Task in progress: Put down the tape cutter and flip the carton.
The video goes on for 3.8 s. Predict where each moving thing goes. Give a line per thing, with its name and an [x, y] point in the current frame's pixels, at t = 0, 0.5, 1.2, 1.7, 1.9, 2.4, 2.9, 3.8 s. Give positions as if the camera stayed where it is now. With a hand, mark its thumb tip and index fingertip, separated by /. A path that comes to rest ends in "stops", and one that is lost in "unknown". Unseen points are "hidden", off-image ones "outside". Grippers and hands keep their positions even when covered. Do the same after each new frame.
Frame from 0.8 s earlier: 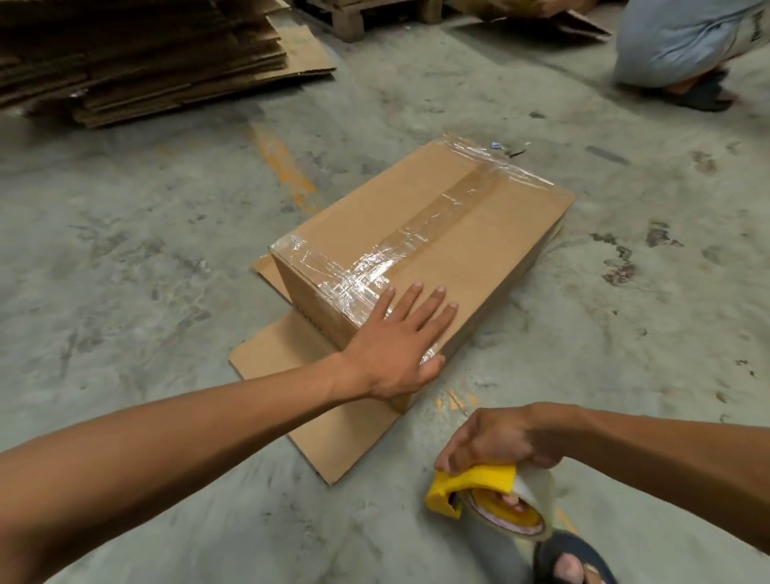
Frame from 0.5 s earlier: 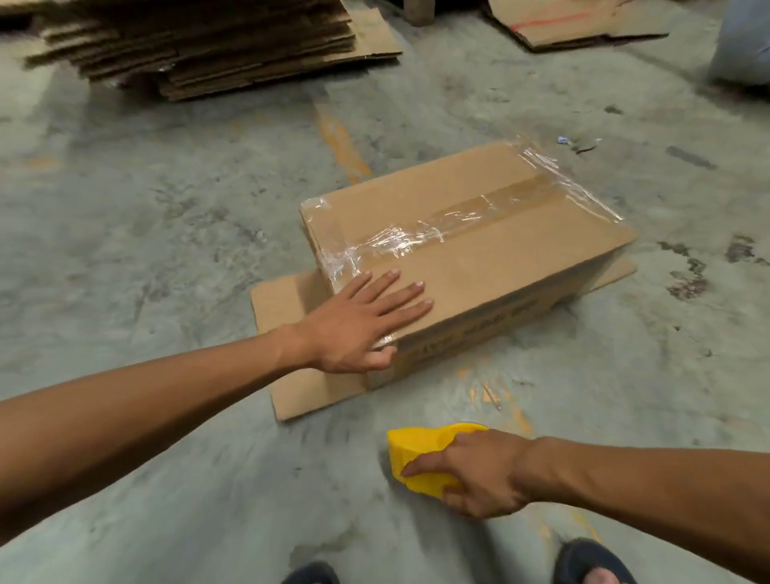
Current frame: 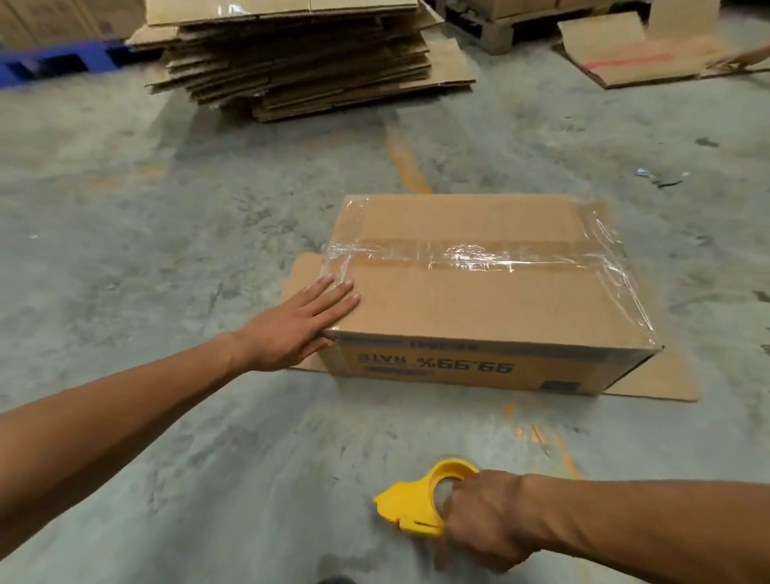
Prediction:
brown carton with blue print: [487, 295] [470, 289] [421, 220] [387, 241] [389, 245] [389, 244] [353, 195] [322, 249]
yellow tape cutter: [430, 500] [458, 490] stops
left hand: [335, 337]/[352, 292] [360, 263]/[338, 234] [292, 197]/[271, 167] [241, 253]/[239, 252] [228, 232]/[235, 242] [241, 204]/[249, 201] [206, 188]/[187, 168] [241, 361]/[201, 345]
right hand: [479, 542]/[430, 520] [538, 241]/[532, 221] [535, 174]/[589, 140] [545, 203]/[537, 204] [552, 190]/[542, 206] [516, 169]/[509, 168] [490, 150]/[500, 111] [434, 320]/[445, 258]

